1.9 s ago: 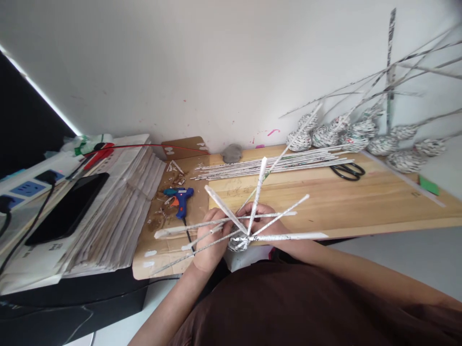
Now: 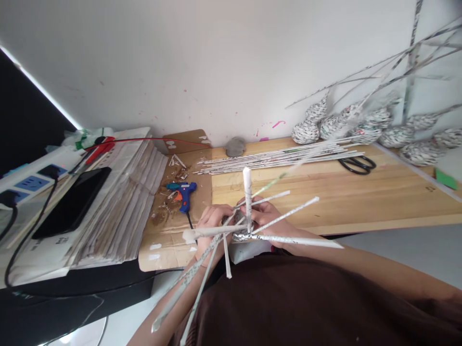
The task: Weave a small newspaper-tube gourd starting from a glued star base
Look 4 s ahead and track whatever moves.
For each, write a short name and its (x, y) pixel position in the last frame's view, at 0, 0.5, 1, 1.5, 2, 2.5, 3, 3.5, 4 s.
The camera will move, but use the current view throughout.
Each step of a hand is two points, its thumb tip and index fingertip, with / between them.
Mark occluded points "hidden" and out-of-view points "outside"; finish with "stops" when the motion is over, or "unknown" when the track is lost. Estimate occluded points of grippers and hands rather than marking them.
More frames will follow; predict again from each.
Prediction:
partly woven newspaper-tube gourd with spokes: (243, 229) (241, 228) (241, 229) (239, 229) (236, 220) (239, 224) (230, 238) (234, 233) (240, 230)
left hand: (234, 216)/(234, 217) (213, 214)/(217, 210) (234, 218)/(239, 210) (235, 210)/(237, 214) (226, 207)/(227, 208) (228, 212)/(229, 216) (227, 218)/(229, 219) stops
right hand: (240, 210)/(240, 208) (241, 210)/(243, 207) (238, 211)/(239, 212) (239, 211)/(241, 208) (243, 223)/(239, 202) (246, 210)/(235, 212) (239, 249)/(232, 243) (233, 223)/(232, 226) (250, 204)/(252, 202)

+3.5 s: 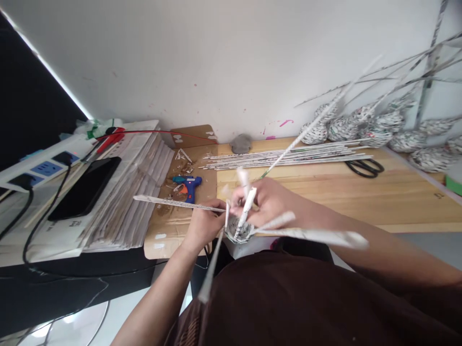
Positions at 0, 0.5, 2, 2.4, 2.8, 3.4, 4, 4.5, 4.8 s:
partly woven newspaper-tube gourd with spokes: (239, 227) (245, 224) (246, 226) (246, 224) (249, 226) (252, 225) (251, 225) (250, 227) (249, 229)
left hand: (229, 213)/(231, 215) (232, 213)/(232, 214) (239, 212)/(241, 212) (241, 211)/(242, 208) (243, 208)/(246, 209) (242, 211)/(244, 212) (239, 212)/(243, 214) (241, 211)/(243, 206) (244, 213)/(247, 209)
right hand: (240, 217)/(238, 220) (256, 199)/(258, 198) (252, 214)/(242, 206) (255, 217)/(243, 211) (263, 221)/(246, 218) (264, 214)/(258, 215) (258, 208)/(251, 207) (256, 207)/(254, 210) (257, 208)/(256, 213)

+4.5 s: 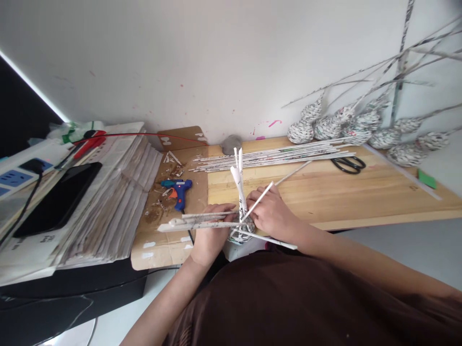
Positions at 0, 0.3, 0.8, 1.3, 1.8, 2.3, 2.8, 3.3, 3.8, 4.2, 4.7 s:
left hand: (232, 213)/(235, 208) (235, 215)/(239, 210) (235, 210)/(235, 211) (230, 212)/(231, 215) (231, 213)/(234, 214) (226, 211)/(233, 214) (227, 212)/(232, 215) (225, 212)/(228, 213) (227, 213)/(232, 212) (225, 213)/(228, 213) (222, 209)/(226, 212)
right hand: (248, 208)/(245, 211) (249, 209)/(248, 214) (247, 213)/(242, 215) (246, 209)/(244, 204) (249, 196)/(247, 200) (247, 203)/(245, 207) (244, 208)/(245, 201) (242, 211)/(242, 206) (242, 207)/(240, 208) (247, 213)/(239, 213) (246, 212)/(239, 212)

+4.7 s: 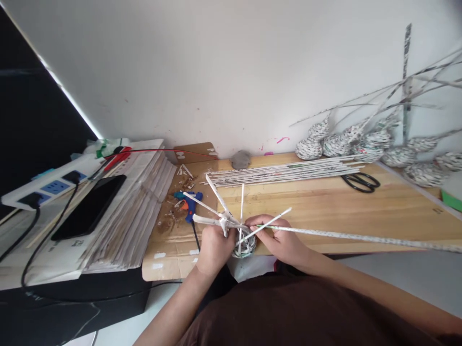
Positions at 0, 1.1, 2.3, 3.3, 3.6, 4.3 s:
partly woven newspaper-tube gourd with spokes: (243, 242) (233, 236) (269, 235) (245, 217) stops
left hand: (231, 224)/(235, 226) (221, 222)/(224, 226) (261, 226)/(253, 217) (234, 210)/(237, 209) (236, 212)/(239, 209) (251, 232)/(240, 210)
right hand: (255, 228)/(248, 227) (239, 221)/(235, 218) (277, 215)/(271, 211) (254, 202)/(250, 204) stops

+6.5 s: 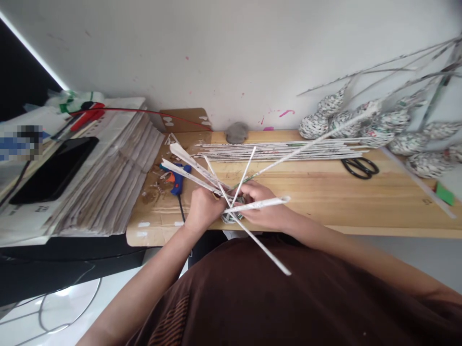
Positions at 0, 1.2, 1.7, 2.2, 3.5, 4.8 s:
partly woven newspaper-tube gourd with spokes: (232, 209) (237, 212) (240, 212) (243, 209) (236, 208) (229, 204)
right hand: (236, 206)/(232, 200) (234, 198)/(236, 199) (263, 173)/(252, 183) (248, 197)/(249, 190) (243, 193)/(239, 194) (236, 200)/(234, 190)

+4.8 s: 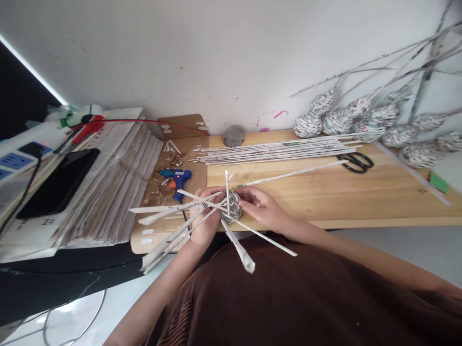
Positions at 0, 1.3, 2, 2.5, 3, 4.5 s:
left hand: (222, 195)/(226, 193) (226, 199)/(225, 197) (223, 196)/(225, 190) (224, 196)/(227, 194) (223, 196)/(229, 192) (226, 200)/(234, 199)
right hand: (237, 202)/(234, 192) (236, 200)/(231, 199) (225, 200)/(220, 202) (235, 197)/(230, 200) (236, 198)/(230, 202) (237, 177)/(242, 181)

